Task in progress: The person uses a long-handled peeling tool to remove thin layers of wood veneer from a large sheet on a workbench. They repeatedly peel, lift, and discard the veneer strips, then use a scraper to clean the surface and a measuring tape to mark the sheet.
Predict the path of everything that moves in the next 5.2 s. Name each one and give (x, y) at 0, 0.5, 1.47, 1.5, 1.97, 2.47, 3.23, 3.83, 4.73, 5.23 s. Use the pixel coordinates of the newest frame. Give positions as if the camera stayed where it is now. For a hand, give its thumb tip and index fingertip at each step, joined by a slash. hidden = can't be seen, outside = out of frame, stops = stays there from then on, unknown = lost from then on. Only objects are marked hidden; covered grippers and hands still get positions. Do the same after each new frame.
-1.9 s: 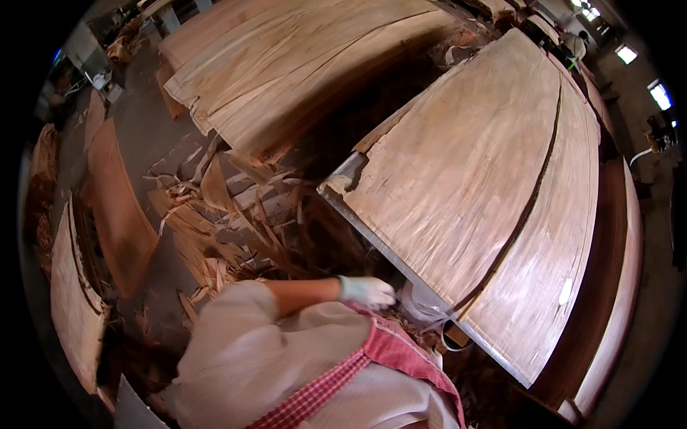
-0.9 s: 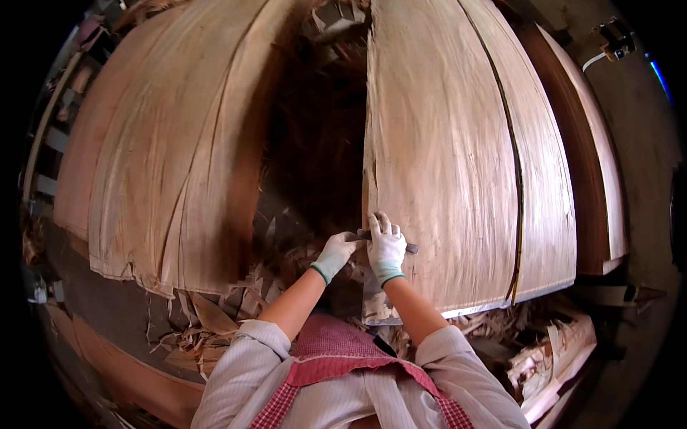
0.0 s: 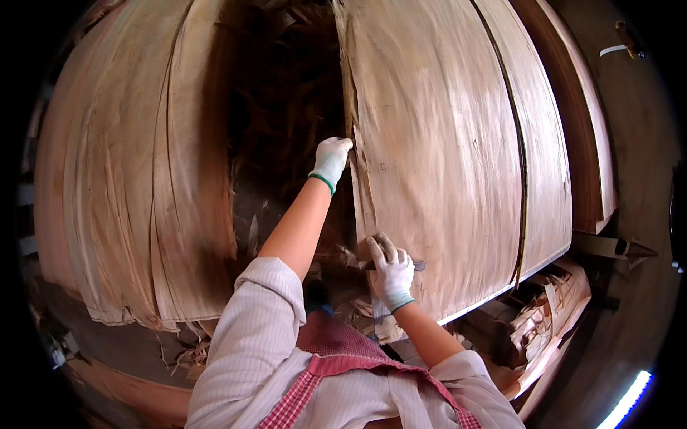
small dark knife: (393, 266) (395, 266) (389, 263) (391, 264) (445, 271) (462, 352) hidden hidden hidden hidden
pink veneer patch: hidden hidden hidden hidden hidden (552, 391) (547, 385) (550, 347) (641, 294) (537, 316)
ragged veneer edge strip: (350, 134) (314, 198) (272, 186) (272, 186) hidden hidden hidden hidden hidden hidden
left hand: (350, 141)/(350, 145) (276, 275)/(272, 273) (289, 234)/(281, 232) (280, 248)/(272, 248) (247, 225)/(240, 214) (398, 304)/(412, 285) (590, 355)/(597, 328) (552, 324)/(550, 317) (358, 389)/(352, 380) (287, 388)/(286, 379)
right hand: (374, 268)/(371, 240) (374, 270)/(368, 241) (369, 268)/(367, 236) (370, 268)/(370, 236) (440, 268)/(453, 254) (461, 354)/(461, 350) (516, 389)/(511, 387) (521, 379)/(519, 376) (648, 286)/(648, 279) (448, 320)/(444, 309)

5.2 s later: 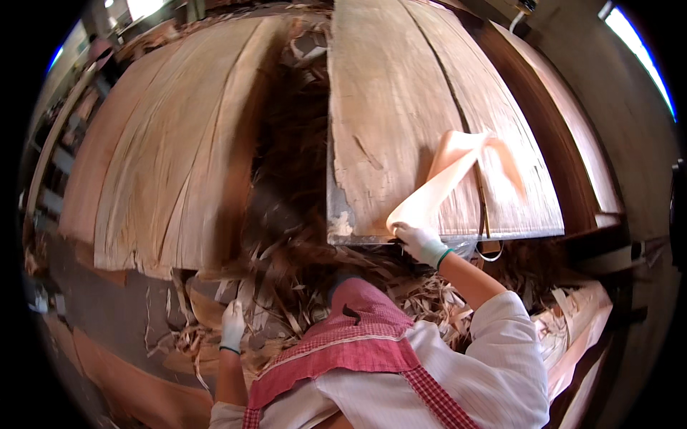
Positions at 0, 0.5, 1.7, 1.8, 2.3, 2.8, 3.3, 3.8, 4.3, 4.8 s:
small dark knife: hidden hidden (368, 258) (370, 255) (373, 254) (356, 254) (345, 254) (344, 264) (350, 219) (332, 116)
pink veneer patch: (456, 166) (435, 134) (385, 118) (387, 114) (376, 106) (362, 107) (358, 126) (353, 92) (342, 68) (348, 83)
left hand: (240, 300)/(243, 299) (402, 174)/(384, 164) (366, 137)/(361, 141) (364, 133)/(361, 138) (358, 110)/(357, 112) (333, 110)/(334, 113) (322, 112)/(320, 115) (333, 121)/(339, 114) (334, 112)/(345, 105) (330, 110)/(345, 105)
right hand: (403, 244)/(399, 231) (398, 261)/(397, 246) (367, 247)/(367, 253) (369, 243)/(369, 249) (370, 243)/(373, 249) (353, 242)/(358, 251) (341, 242)/(347, 255) (343, 254)/(349, 263) (344, 216)/(351, 221) (330, 122)/(332, 124)

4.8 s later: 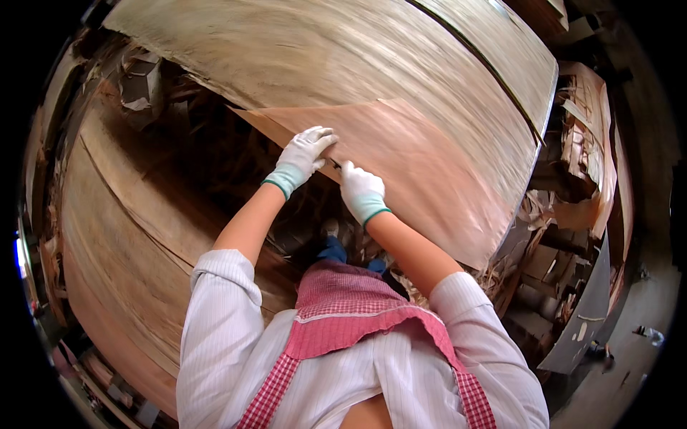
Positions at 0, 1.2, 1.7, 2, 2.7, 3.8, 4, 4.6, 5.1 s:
small dark knife: (337, 165) (448, 218) (450, 217) (451, 219) (364, 182) (526, 251) (509, 205) (501, 202) (457, 216)
pink veneer patch: (413, 172) (415, 172) (406, 172) (411, 171) (411, 173) (413, 182) (425, 180) (431, 211) (430, 208)
narrow pink veneer strip: hidden (395, 241) (208, 114) (246, 173) (246, 173) hidden hidden hidden hidden
wide pink veneer offcut: hidden hidden hidden hidden hidden hidden hidden (402, 194) (586, 249)
left hand: (323, 160)/(333, 137) (347, 203)/(351, 198) (227, 144)/(223, 146) (356, 157)/(358, 143) (334, 139)/(342, 119) (337, 150)/(330, 115) (355, 152)/(354, 155) (380, 170)/(376, 158) (366, 174)/(366, 162)
right hand: (347, 176)/(350, 174) (447, 229)/(455, 224) (450, 227)/(458, 222) (452, 226)/(459, 223) (370, 196)/(375, 192) (520, 252)/(522, 250) (505, 211)/(511, 197) (486, 196)/(493, 188) (570, 315)/(567, 318)

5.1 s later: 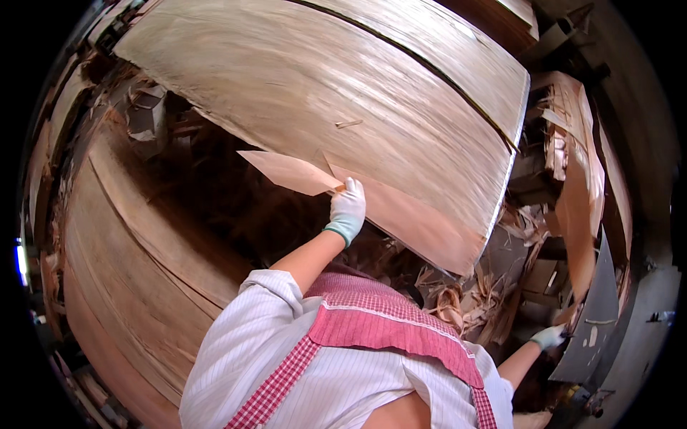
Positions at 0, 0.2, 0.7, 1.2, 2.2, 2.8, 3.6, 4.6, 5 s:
small dark knife: (423, 213) (422, 222) (420, 236) (416, 235) (530, 321) (556, 261) hidden (526, 130) (509, 142)
pink veneer patch: (413, 223) (416, 225) (405, 219) (408, 219) (443, 224) stops
wide pink veneer offcut: (580, 252) (537, 275) hidden hidden hidden hidden hidden hidden hidden
pointed pink veneer offcut: (292, 173) (300, 172) (279, 201) hidden hidden hidden hidden hidden hidden
white tape strip: hidden hidden hidden hidden hidden (509, 164) (557, 147) (514, 138) (516, 159)
left hand: (352, 192)/(352, 182) (358, 196)/(356, 185) (335, 201)/(339, 189) (254, 200)/(255, 183) (514, 289)/(512, 284) (495, 163)/(487, 173) (551, 162)/(547, 162) (489, 150)/(489, 154) (516, 174)/(513, 176)
right hand: (570, 321)/(568, 325) (517, 333)/(520, 341) (419, 244)/(427, 239) (415, 242)/(422, 237) (532, 316)/(526, 315) (555, 254)/(549, 256) (556, 161)/(554, 158) (523, 128)/(521, 129) (509, 145)/(504, 141)

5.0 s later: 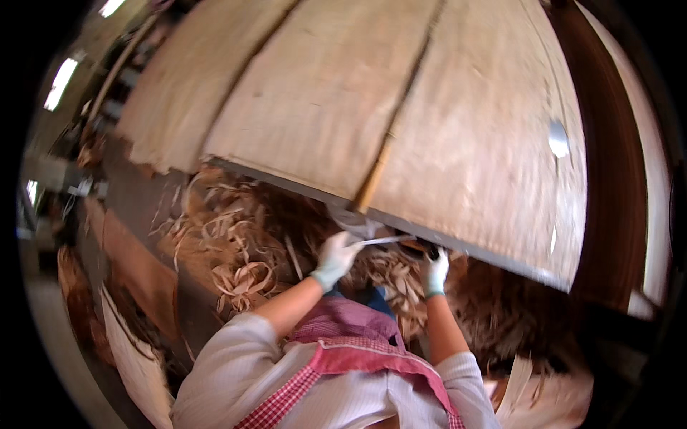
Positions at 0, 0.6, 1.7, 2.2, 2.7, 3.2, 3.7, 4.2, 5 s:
small dark knife: (429, 250) (310, 180) (320, 30) (273, 142) (264, 120) (281, 74) (271, 55) (292, 73) (455, 178)
pink veneer patch: (236, 105) (236, 105) (265, 115) (253, 108) (242, 103) (248, 97) (252, 102) (258, 105) (248, 108)
white tape strip: (384, 240) (264, 165) (296, 30) (238, 136) (233, 142) (229, 148) stops
left hand: (360, 244)/(357, 242) (270, 163)/(267, 152) (290, 51)/(284, 47) (233, 159)/(224, 142) (246, 140)/(247, 125) (263, 86)/(261, 75) (244, 70)/(247, 65) (273, 84)/(273, 73) (217, 123)/(217, 118)
right hand: (424, 249)/(427, 242) (300, 179)/(303, 181) (315, 32)/(323, 32) (263, 147)/(268, 152) (256, 127)/(262, 126) (277, 80)/(286, 80) (268, 63)/(275, 64) (283, 80)/(291, 80) (434, 162)/(451, 162)

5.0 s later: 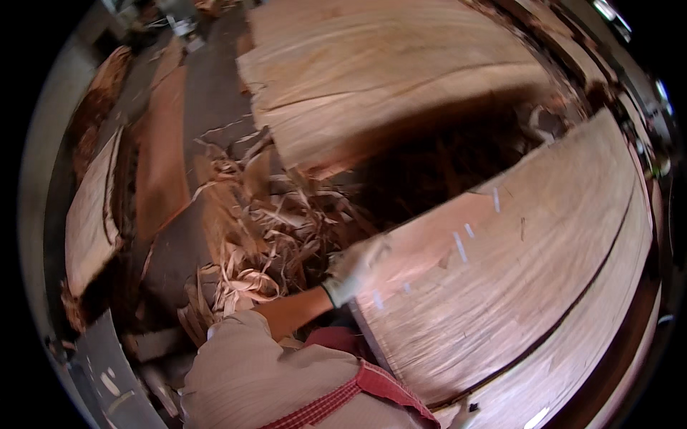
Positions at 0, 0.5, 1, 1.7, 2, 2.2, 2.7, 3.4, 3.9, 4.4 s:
long bamboo stick: (580, 297) (529, 287) (447, 313) (186, 211) (156, 205) (137, 219) (120, 196) (153, 212) (162, 217) (154, 196)
small dark knife: (473, 408) (401, 385) hidden hidden hidden hidden (154, 211) (168, 210) (178, 213) (126, 212)
large reddish veneer sheet: (161, 156) (161, 156) (161, 156) (161, 156) (161, 156) (161, 156) (161, 156) (161, 156) (164, 204) (135, 179)
left hand: (385, 255)/(388, 243) (370, 408)/(376, 386) (232, 394)/(229, 386) (204, 407)/(206, 409) (179, 369)/(183, 372) (143, 324)/(146, 327) (110, 231)/(112, 235) (138, 242)/(139, 246) (148, 243)/(151, 247) (143, 239)/(145, 243)
right hand: (474, 390)/(482, 393) (395, 385)/(395, 385) (372, 359)/(369, 358) (158, 286)/(160, 286) (139, 258)/(140, 259) (118, 229)/(119, 229) (152, 214)/(154, 216) (165, 213)/(169, 212) (177, 214)/(180, 213) (124, 213)/(127, 211)

